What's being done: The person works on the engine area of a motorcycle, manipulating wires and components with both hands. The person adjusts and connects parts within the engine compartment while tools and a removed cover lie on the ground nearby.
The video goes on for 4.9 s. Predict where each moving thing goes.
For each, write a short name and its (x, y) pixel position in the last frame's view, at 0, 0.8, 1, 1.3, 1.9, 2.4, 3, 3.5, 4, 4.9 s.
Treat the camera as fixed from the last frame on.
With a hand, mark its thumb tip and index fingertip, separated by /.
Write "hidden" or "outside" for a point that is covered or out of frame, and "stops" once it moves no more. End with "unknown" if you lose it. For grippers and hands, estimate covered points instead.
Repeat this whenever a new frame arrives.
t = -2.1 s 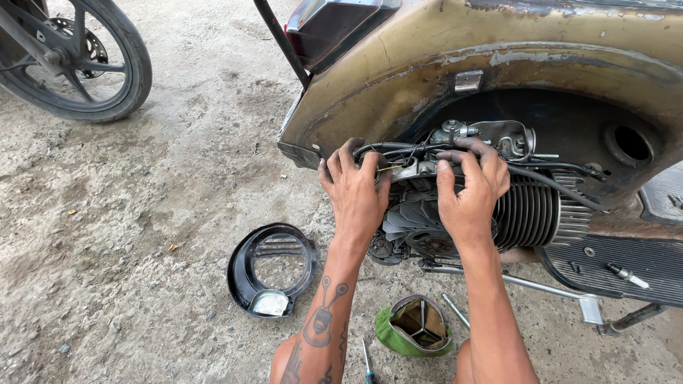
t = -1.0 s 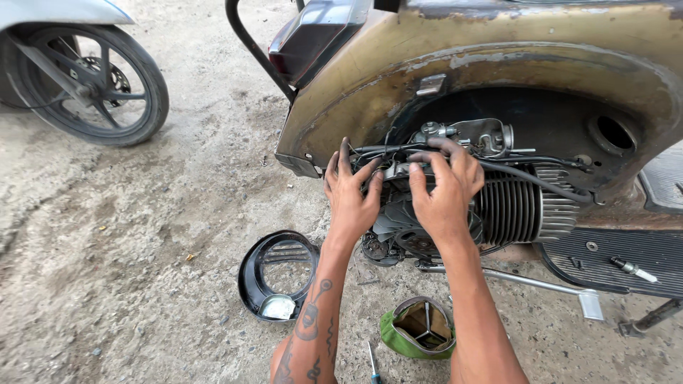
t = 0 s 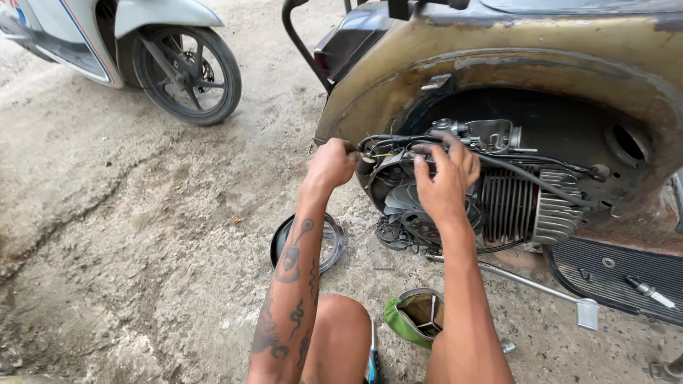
bundle of thin electrical wires: (366, 153) (363, 153) (360, 148) (358, 145) (375, 147) stops
left hand: (359, 157)/(359, 156) (355, 162)/(367, 162) (350, 157)/(361, 153) (352, 150)/(356, 154) (374, 159)/(374, 148) (381, 153)/(382, 149) (379, 151)/(377, 146) stops
right hand: (416, 161)/(416, 152) (405, 155)/(406, 153) (390, 157)/(397, 149) (391, 152)/(395, 148) (383, 153)/(386, 147) (389, 149)/(392, 143) (387, 146)/(392, 139) (381, 158)/(385, 145) (384, 152)/(387, 145) (387, 151)/(388, 146)

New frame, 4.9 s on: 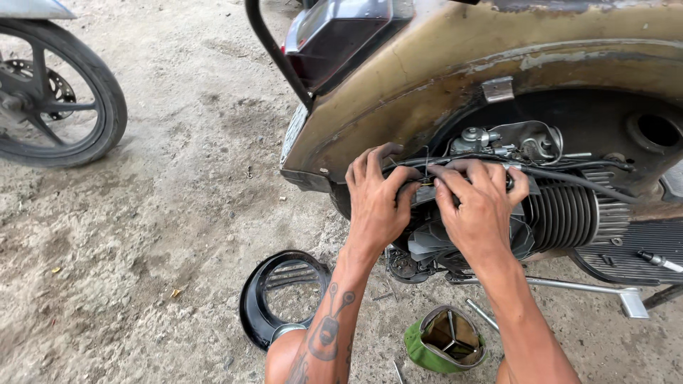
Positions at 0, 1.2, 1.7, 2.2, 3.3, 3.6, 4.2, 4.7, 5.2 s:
bundle of thin electrical wires: (422, 176) (424, 176) (426, 178) (423, 179) (394, 182) (397, 180) (426, 181) stops
left hand: (419, 185)/(416, 177) (414, 188)/(414, 179) (415, 189)/(415, 181) (415, 195)/(414, 186) (373, 192)/(396, 179) (383, 187)/(398, 179) (422, 189)/(424, 180) (424, 185)/(422, 177) (421, 188)/(418, 180)
right hand: (434, 180)/(433, 173) (519, 161)/(498, 156) (497, 171)/(480, 166) (492, 173)/(477, 166) (458, 177)/(453, 177) (456, 178)/(451, 175) (441, 190)/(439, 184) (436, 184)/(443, 184) (430, 181)/(439, 172)

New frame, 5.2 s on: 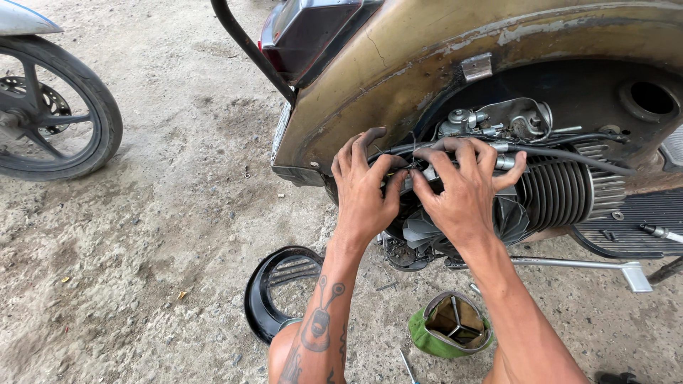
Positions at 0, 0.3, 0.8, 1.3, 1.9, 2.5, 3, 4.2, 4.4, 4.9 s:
right hand: (413, 166)/(421, 156) (415, 165)/(419, 166) (418, 163)/(424, 168) (416, 172)/(423, 172) (418, 169)/(426, 171) (422, 171)/(421, 167) (414, 173)/(423, 171) (412, 170)/(415, 167) stops

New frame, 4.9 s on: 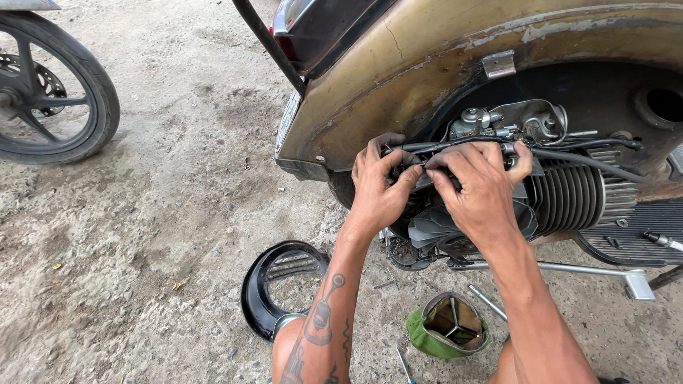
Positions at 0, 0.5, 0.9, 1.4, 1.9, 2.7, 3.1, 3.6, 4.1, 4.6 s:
left hand: (418, 168)/(418, 167) (418, 169)/(419, 165) (418, 170)/(420, 163) (419, 173)/(421, 168) (423, 174)/(423, 167) (428, 175)/(426, 169) (427, 173)/(423, 171) (442, 177)/(433, 167) (430, 173)/(426, 166) (426, 173)/(423, 167)
right hand: (426, 167)/(433, 164) (431, 164)/(440, 168) (430, 163)/(439, 164) (436, 164)/(439, 163) (432, 170)/(438, 168) (436, 173)/(441, 171) (440, 166)/(447, 167) (438, 171)/(447, 162) (442, 160)/(446, 151) (439, 161)/(447, 165)

